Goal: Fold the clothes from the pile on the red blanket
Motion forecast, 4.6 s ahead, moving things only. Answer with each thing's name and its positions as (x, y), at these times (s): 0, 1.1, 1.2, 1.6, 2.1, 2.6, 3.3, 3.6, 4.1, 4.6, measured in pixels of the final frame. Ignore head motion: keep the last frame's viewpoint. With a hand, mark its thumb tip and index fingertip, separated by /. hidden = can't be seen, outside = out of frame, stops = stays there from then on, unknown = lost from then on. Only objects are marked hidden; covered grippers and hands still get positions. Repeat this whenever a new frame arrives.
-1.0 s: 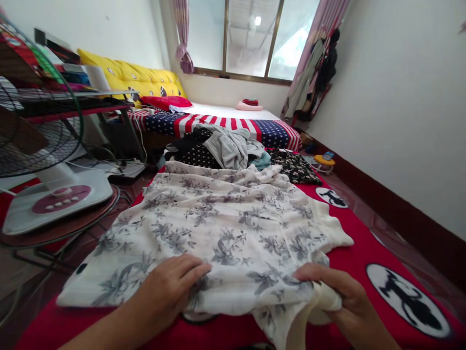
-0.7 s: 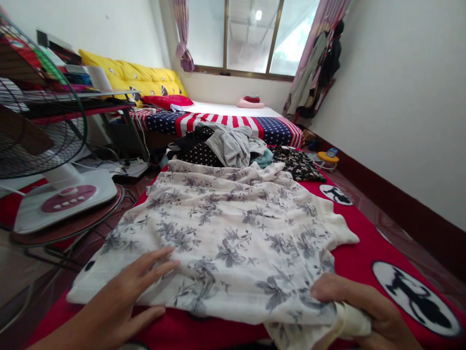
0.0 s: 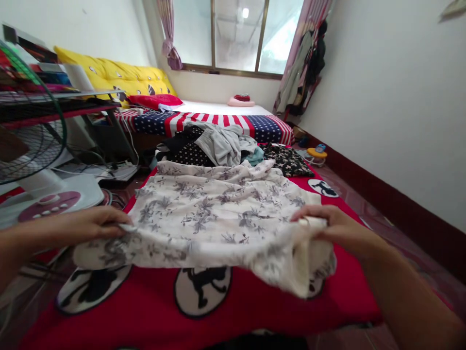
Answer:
white floral dress: (215, 219) (207, 206) (209, 207) (222, 204) (221, 207) (223, 209) (223, 209) (221, 210) (216, 213) (211, 218)
right hand: (302, 234)/(295, 223) (319, 234)/(317, 235) (309, 227)/(303, 220) (263, 221)/(261, 207) (270, 214)/(272, 203) (279, 211)/(278, 209) (255, 245)/(251, 236) (289, 246)/(275, 228) (321, 259)/(292, 240) (305, 249)/(302, 235)

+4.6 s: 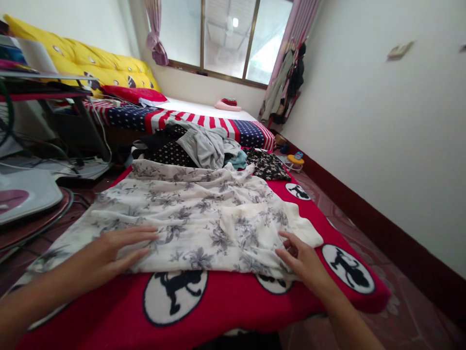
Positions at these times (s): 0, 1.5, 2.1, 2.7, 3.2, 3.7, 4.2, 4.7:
white floral dress: (189, 219) (202, 217) (194, 212) (190, 214) (192, 215) (194, 216) (196, 217) (205, 222)
left hand: (145, 252)/(157, 239) (153, 210)/(160, 208) (213, 224)/(220, 210) (212, 225)/(220, 212) (208, 215)/(215, 211) (205, 217)/(214, 214) (205, 218)/(214, 216) (170, 189)/(172, 178)
right hand: (279, 247)/(278, 235) (256, 218)/(258, 220) (253, 209)/(255, 215) (230, 173)/(234, 170) (237, 203)/(233, 199) (248, 199)/(237, 186) (255, 203)/(246, 198) (244, 208)/(237, 205)

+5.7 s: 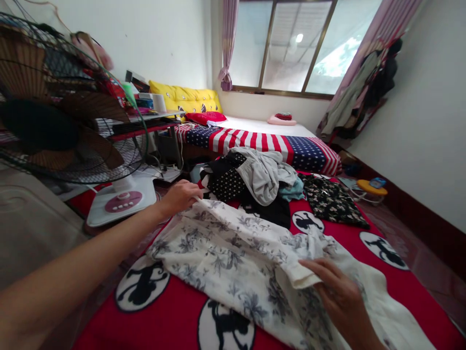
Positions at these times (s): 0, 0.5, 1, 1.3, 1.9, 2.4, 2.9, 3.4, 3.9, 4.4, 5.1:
white floral dress: (255, 262) (248, 265) (237, 261) (238, 263) (240, 265) (243, 264) (253, 265) (261, 270) (261, 272) (260, 270) (255, 271)
left hand: (197, 197)/(201, 200) (179, 220)/(187, 227) (282, 281)/(294, 262) (290, 297)/(301, 266) (290, 306)/(311, 291) (296, 312)/(310, 299) (302, 309)/(302, 290) (198, 241)/(203, 233) (164, 256)/(156, 253) (156, 240)/(158, 240) (166, 235)/(165, 237)
right hand: (314, 278)/(300, 264) (304, 329)/(284, 313) (338, 252)/(332, 237) (354, 260)/(346, 258) (319, 260)/(328, 273) (353, 298)/(353, 289) (296, 263)/(293, 246) (293, 267)/(288, 253) stops

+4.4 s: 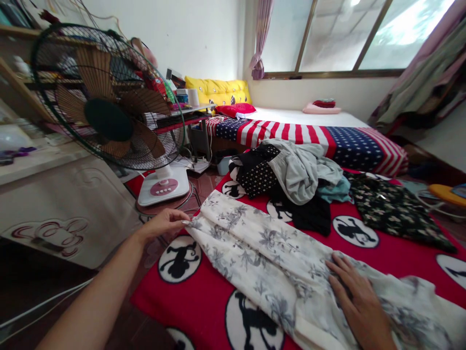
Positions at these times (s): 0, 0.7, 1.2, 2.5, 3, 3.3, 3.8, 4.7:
white floral dress: (291, 274) (285, 273) (271, 264) (261, 256) (261, 256) (262, 257) (261, 258) (265, 262)
left hand: (190, 225)/(191, 225) (198, 222)/(196, 223) (341, 292)/(347, 261) (309, 239)/(305, 240) (322, 247)/(330, 250) (332, 264)/(338, 261) (329, 264)/(334, 256) (293, 220)/(280, 222)
right hand: (331, 280)/(325, 264) (331, 279)/(324, 263) (341, 276)/(336, 257) (433, 293)/(423, 289) (434, 296)/(423, 291) (449, 290)/(430, 277) (388, 279)/(396, 265) (405, 284)/(415, 293)

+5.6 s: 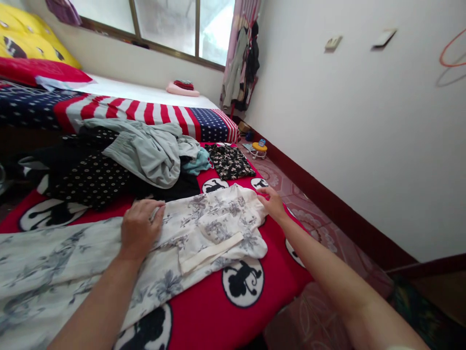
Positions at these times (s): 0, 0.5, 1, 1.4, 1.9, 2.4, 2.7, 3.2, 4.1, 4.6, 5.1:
left hand: (166, 206)/(166, 205) (244, 238)/(254, 232) (238, 233)/(241, 233) (236, 232)/(240, 231) (238, 232)/(242, 216) (218, 222)/(222, 224) (201, 207)/(202, 209) (198, 206)/(199, 209) (226, 226)/(231, 224) (230, 244)/(235, 243) (229, 241)/(227, 220)
right hand: (258, 195)/(255, 192) (260, 231)/(259, 230) (269, 237)/(267, 237) (258, 237)/(253, 225) (246, 233)/(244, 221) (235, 228)/(238, 225) (234, 228)/(227, 225) (223, 211)/(220, 202) (260, 230)/(261, 231) (234, 198)/(234, 192) (225, 208)/(223, 195)

